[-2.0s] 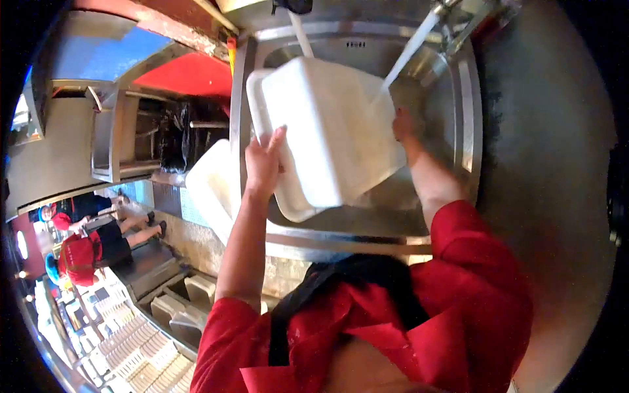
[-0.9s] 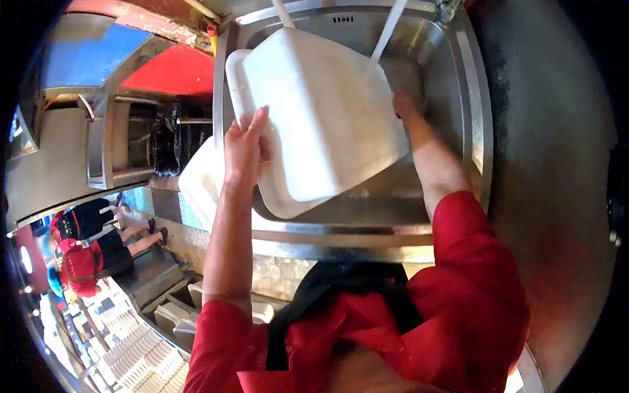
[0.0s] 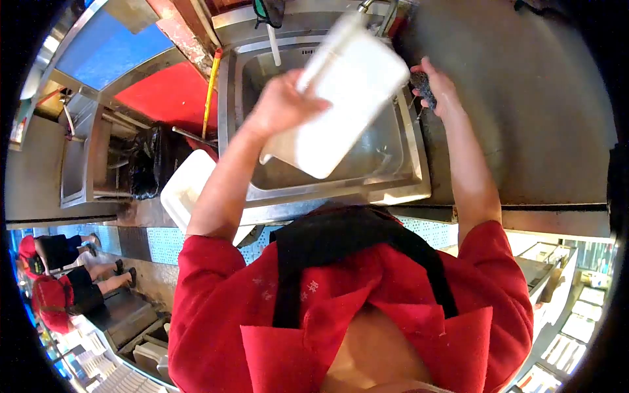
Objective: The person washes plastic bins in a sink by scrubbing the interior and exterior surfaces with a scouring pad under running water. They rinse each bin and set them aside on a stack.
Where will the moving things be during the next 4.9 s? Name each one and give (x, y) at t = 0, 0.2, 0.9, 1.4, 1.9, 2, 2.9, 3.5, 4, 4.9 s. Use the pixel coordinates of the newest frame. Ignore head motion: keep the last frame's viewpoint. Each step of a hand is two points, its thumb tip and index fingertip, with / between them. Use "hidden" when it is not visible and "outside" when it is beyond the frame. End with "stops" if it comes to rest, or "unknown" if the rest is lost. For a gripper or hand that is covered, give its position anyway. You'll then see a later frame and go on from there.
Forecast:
white plastic bin: (339, 98) (345, 112) (359, 101) (361, 107) (339, 97) (323, 94) (232, 39) (132, 182) (140, 261) (181, 308)
white plastic bin: (191, 193) (191, 193) (191, 193) (191, 193) (191, 193) (191, 193) (191, 193) (191, 193) (191, 193) (199, 224)
steel wool scouring pad: (423, 88) hidden hidden hidden hidden hidden (360, 65) (388, 36) (387, 51) (200, 182)
left hand: (326, 108)/(316, 89) (339, 149)/(344, 139) (327, 82)/(333, 82) (332, 59)/(329, 60) (294, 109)/(287, 106) (282, 96)/(280, 90) (182, 85)/(171, 76) (108, 244)/(101, 244) (116, 296)/(108, 299) (192, 332)/(189, 331)
right hand: (421, 63)/(411, 74) (395, 87)/(388, 98) (395, 130)/(396, 121) (399, 131)/(402, 125) (394, 118)/(392, 111) (367, 123)/(368, 119) (345, 62)/(336, 59) (389, 26)/(381, 27) (380, 38)/(375, 37) (199, 186)/(201, 182)

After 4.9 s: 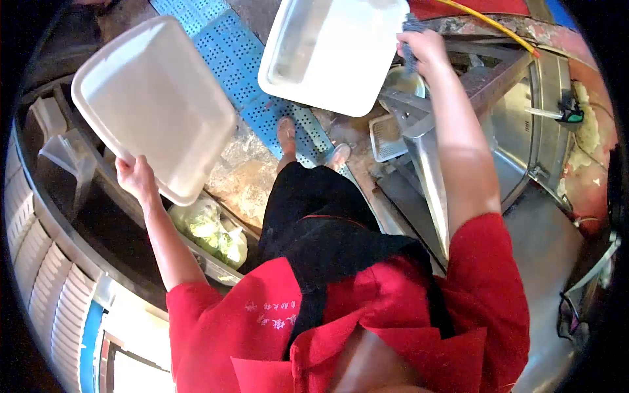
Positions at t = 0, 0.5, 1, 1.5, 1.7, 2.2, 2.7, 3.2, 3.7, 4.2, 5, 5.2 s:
white plastic bin: (155, 106) (179, 156) (178, 114) (279, 27) (287, 27) (341, 31) stops
white plastic bin: (334, 49) (308, 57) (362, 57) (457, 55) (469, 61) (486, 77) (507, 178) (524, 195) (522, 211) (531, 226) (514, 178) (510, 168)
steel wool scouring pad: (410, 41) (376, 59) (503, 75) (570, 168) (565, 179) (551, 167) (471, 79) (399, 153) (438, 141) (466, 132) (572, 126) (576, 137)
left hand: (138, 158)/(132, 153) (165, 192)/(159, 186) (153, 164)/(143, 154) (271, 58)/(267, 47) (283, 45)/(265, 30) (376, 82)/(386, 48) (420, 137)/(439, 95) (450, 128)/(464, 87) (443, 132)/(469, 94) (480, 144)/(497, 111) (482, 139)/(477, 131) (477, 128)/(473, 123)
right hand: (405, 42)/(408, 40) (364, 55)/(368, 54) (477, 71)/(473, 65) (551, 162)/(557, 131) (551, 176)/(553, 140) (542, 171)/(550, 153) (468, 86)/(485, 82) (400, 164)/(408, 125) (507, 152)/(516, 144) (465, 139)/(474, 123) (580, 105)/(577, 109) (581, 118)/(581, 114)

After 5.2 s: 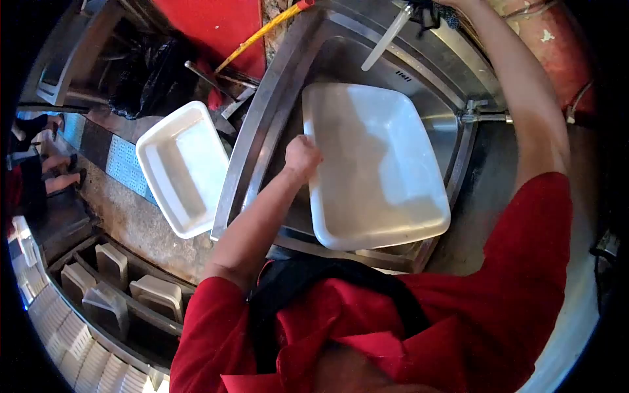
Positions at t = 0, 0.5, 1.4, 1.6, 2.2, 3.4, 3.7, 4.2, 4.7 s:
white plastic bin: (375, 165) (355, 144) (356, 144) (351, 135) (356, 143) (352, 142) (355, 151) (355, 142) (359, 160)
steel wool scouring pad: (448, 17) (382, 109) (323, 180) (359, 129) (317, 121) (323, 70) (372, 99) (321, 155) (307, 138)
left hand: (316, 153)/(314, 148) (313, 129)/(308, 124) (309, 126)/(299, 128) (308, 125)/(299, 123) (312, 120)/(301, 123) (307, 130)/(299, 122) (306, 134)/(300, 125) (312, 127)/(303, 122) (308, 123)/(307, 123)
right hand: outside (372, 99)/(382, 94) (328, 185)/(318, 173) (361, 135)/(365, 125) (308, 128)/(311, 123) (325, 88)/(323, 75) (379, 101)/(379, 89) (324, 158)/(325, 146) (312, 135)/(314, 135)

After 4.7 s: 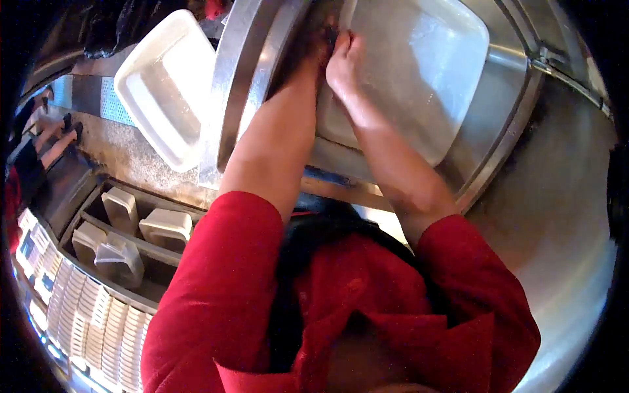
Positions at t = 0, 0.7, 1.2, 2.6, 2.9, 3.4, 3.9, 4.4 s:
white plastic bin: (401, 74) (400, 62) (383, 53) (450, 148) (514, 145) (276, 83) (325, 59) (258, 88)
steel wool scouring pad: (331, 37) (367, 39) (386, 41) (531, 174) (606, 239) hidden (383, 136) outside
left hand: (332, 20)/(331, 20) (350, 16)/outside (376, 23)/(371, 3) (424, 181)/(397, 148) (499, 24)/(432, 71) (119, 129)/(144, 100) (257, 84)/(230, 69) (150, 196)/(144, 145)
right hand: (339, 34)/(342, 34) (410, 105)/(405, 97) (389, 49)/(394, 36) (544, 143)/(535, 142) unknown

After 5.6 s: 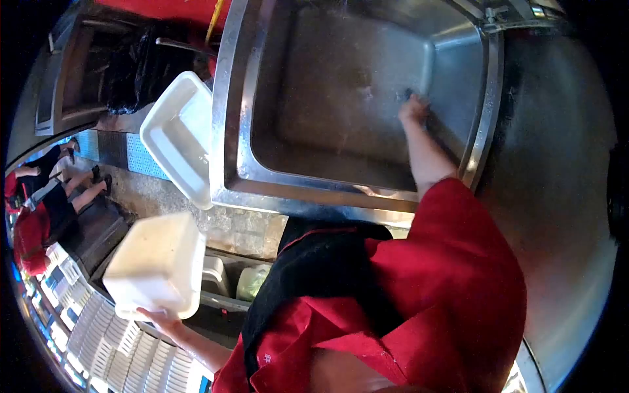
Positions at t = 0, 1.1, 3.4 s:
white plastic bin: (157, 267) (179, 261) (224, 279)
left hand: (136, 310)/(145, 299) (161, 259)/(164, 252) (202, 314)/(209, 308)

